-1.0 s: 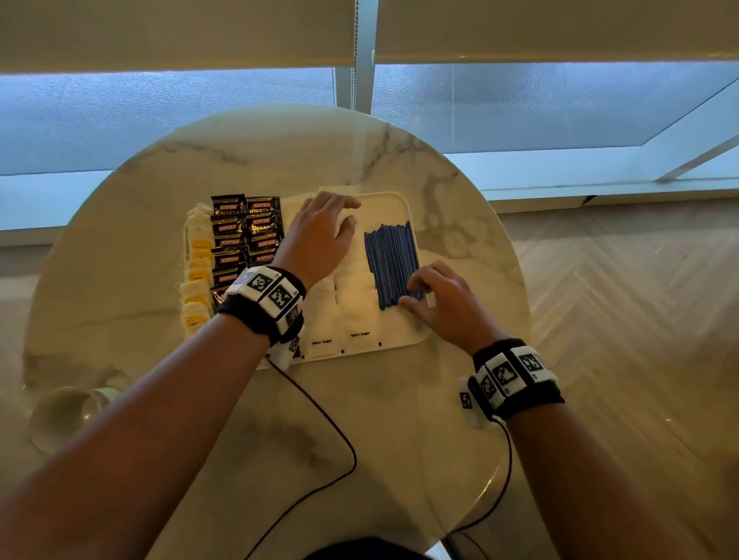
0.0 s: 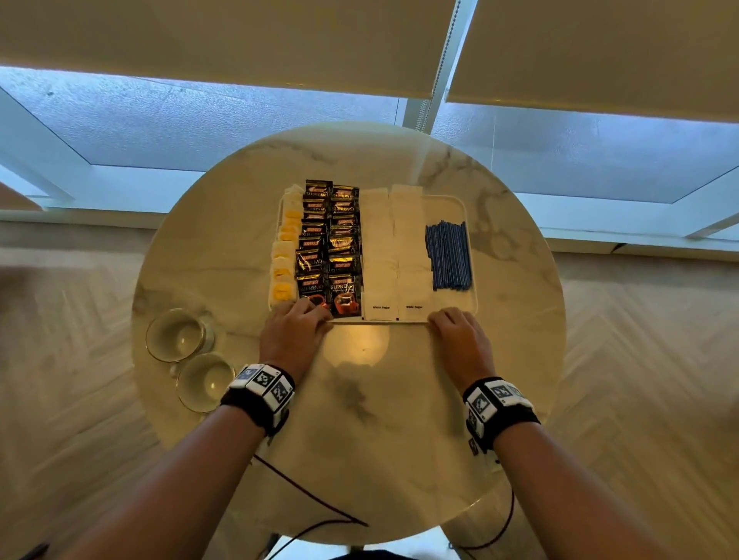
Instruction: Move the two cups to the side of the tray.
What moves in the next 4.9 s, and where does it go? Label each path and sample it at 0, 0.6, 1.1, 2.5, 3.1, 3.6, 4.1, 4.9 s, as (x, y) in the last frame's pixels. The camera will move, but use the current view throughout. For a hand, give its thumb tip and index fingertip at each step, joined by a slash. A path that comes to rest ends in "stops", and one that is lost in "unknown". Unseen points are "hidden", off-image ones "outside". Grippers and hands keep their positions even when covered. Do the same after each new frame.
white tray of sachets and blue straws: (374, 255) (400, 215) stops
white cup: (177, 336) (177, 336) (177, 336) (174, 336) (175, 330) (197, 224) (223, 189) (220, 187)
white cup: (206, 382) (206, 382) (206, 382) (210, 380) (236, 361) (255, 238) (282, 192) (276, 187)
left hand: (329, 324)/(326, 320) (358, 275)/(356, 273) (359, 275)/(360, 273) (169, 364)/(176, 364) (156, 357)/(164, 371) (178, 245)/(192, 262) (214, 204)/(226, 219) (212, 206)/(217, 220)
right hand: (438, 333)/(433, 325) (461, 281)/(456, 277) (464, 283)/(458, 277) (180, 423)/(218, 426) (236, 391)/(235, 396) (245, 259)/(262, 284) (268, 207)/(273, 228) (263, 212)/(280, 221)

